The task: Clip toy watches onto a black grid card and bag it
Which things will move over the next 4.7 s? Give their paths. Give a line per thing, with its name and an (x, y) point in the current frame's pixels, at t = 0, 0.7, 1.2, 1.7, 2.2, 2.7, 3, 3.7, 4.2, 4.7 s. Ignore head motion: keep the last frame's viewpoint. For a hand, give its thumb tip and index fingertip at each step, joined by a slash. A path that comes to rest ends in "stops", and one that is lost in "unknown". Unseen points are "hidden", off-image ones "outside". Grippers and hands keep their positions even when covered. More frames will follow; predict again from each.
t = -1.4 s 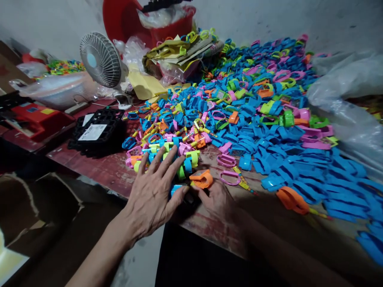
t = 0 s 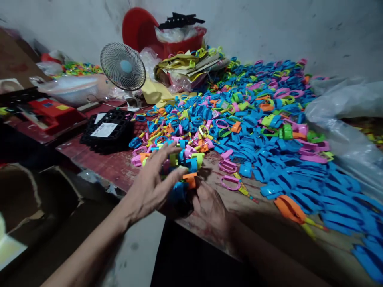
orange toy watch: (190, 180) (195, 179) (192, 190) (200, 185) (209, 176) (198, 185) (198, 181) (191, 179) stops
left hand: (184, 170)/(183, 154) (184, 172)/(180, 167) (186, 175)/(185, 169) (187, 175)/(186, 169) (189, 175)/(186, 170) (185, 174)/(184, 170) (184, 173)/(184, 171) (164, 177)/(169, 163) (176, 189)/(183, 166) (168, 194)/(158, 163)
right hand: (194, 191)/(185, 181) (192, 187)/(183, 187) (203, 192)/(198, 180) (200, 187)/(191, 186) (197, 186)/(195, 182) (196, 191)/(190, 190) (197, 187)/(193, 190) (205, 189)/(201, 179) (180, 193)/(181, 169) (243, 191)/(238, 183)

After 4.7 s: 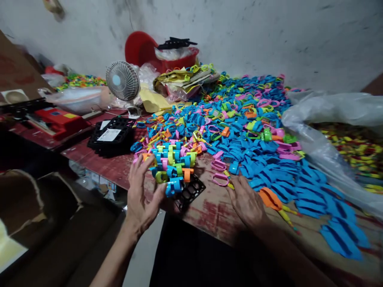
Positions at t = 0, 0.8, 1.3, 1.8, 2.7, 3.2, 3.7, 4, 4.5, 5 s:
pink toy watch: (221, 180) (203, 172) (194, 169) (193, 165) (191, 169) stops
lime green toy watch: hidden hidden hidden hidden hidden (202, 195) (189, 208) (181, 203) (172, 197) (174, 199)
left hand: (167, 182)/(158, 157) (190, 171)/(191, 169) (190, 171)/(189, 168) (191, 165)/(192, 149) (194, 169)/(191, 149) (143, 184)/(145, 181) (168, 199)/(163, 183) (166, 198)/(170, 179) (177, 199)/(172, 178) (181, 195)/(171, 170)
right hand: (230, 185)/(227, 178) (198, 180)/(198, 182) (198, 184)/(188, 175) (200, 185)/(187, 172) (207, 140)/(206, 139) (191, 202)/(191, 204) (183, 208)/(179, 211) (181, 205)/(174, 206) (183, 205)/(178, 207) (179, 195)/(175, 194)

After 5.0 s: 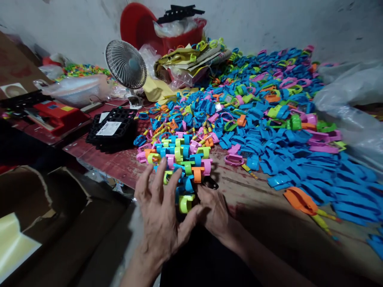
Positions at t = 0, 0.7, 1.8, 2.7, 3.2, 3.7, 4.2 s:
black grid card with toy watches: (183, 167) (187, 166) (182, 167) (184, 168) (182, 167) (184, 168) (172, 176)
pink toy watch: (207, 167) (210, 166) (207, 166) (207, 166) (206, 168) (209, 167) (197, 173)
lime green toy watch: (186, 203) (194, 200) (188, 199) (189, 199) (186, 200) (184, 201) (172, 214)
left hand: (195, 200)/(182, 171) (163, 189)/(165, 184) (162, 194)/(166, 189) (173, 172)/(176, 171) (173, 170)/(177, 169) (201, 161)/(200, 140) (205, 162)/(209, 145)
right hand: (191, 196)/(186, 195) (184, 198)/(189, 196) (189, 196)/(187, 194) (189, 197)/(189, 195) (194, 195)/(187, 188) (237, 182)/(225, 180) (249, 171)/(244, 171)

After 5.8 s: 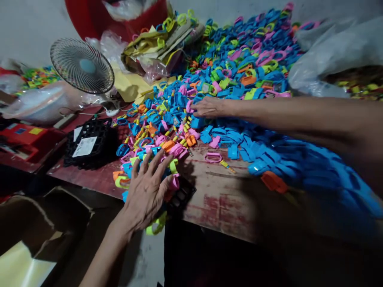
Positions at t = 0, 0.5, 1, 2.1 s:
blue toy watch: (197, 123) (198, 166) (185, 171) (183, 166)
left hand: (170, 175)/(172, 155) (176, 175)/(176, 158) (176, 177)/(174, 159) (110, 205)/(106, 190)
right hand: (200, 96)/(202, 105) (189, 176)/(191, 179) (185, 180)/(181, 182) (186, 183)/(182, 183)

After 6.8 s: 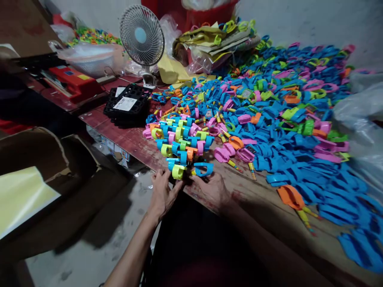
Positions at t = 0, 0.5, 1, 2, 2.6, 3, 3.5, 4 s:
black grid card with toy watches: (181, 147) (181, 147) (180, 146) (182, 145) (188, 142) stops
blue toy watch: (203, 169) (193, 168) (192, 166) (185, 165) hidden hidden hidden hidden
pink toy watch: (221, 155) (221, 155) (221, 155) (221, 155) (221, 155) (230, 153) (206, 163) (237, 155)
left hand: (181, 179)/(178, 175) (185, 177)/(183, 170) (197, 166)/(183, 146) (189, 158)/(186, 152) (194, 157)/(187, 140) (191, 157)/(196, 142) (193, 157)/(196, 150) (195, 154)/(195, 150)

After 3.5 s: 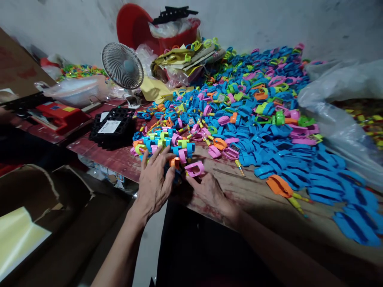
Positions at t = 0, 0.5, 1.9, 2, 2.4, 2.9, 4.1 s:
black grid card with toy watches: (166, 155) (169, 155) (171, 155) (171, 155) (172, 154) (171, 155) (174, 152)
pink toy watch: (194, 169) (222, 156) (211, 158) stops
right hand: (189, 176)/(191, 178) (207, 167)/(207, 171) (183, 178)/(180, 179) (185, 178)/(181, 178) unknown

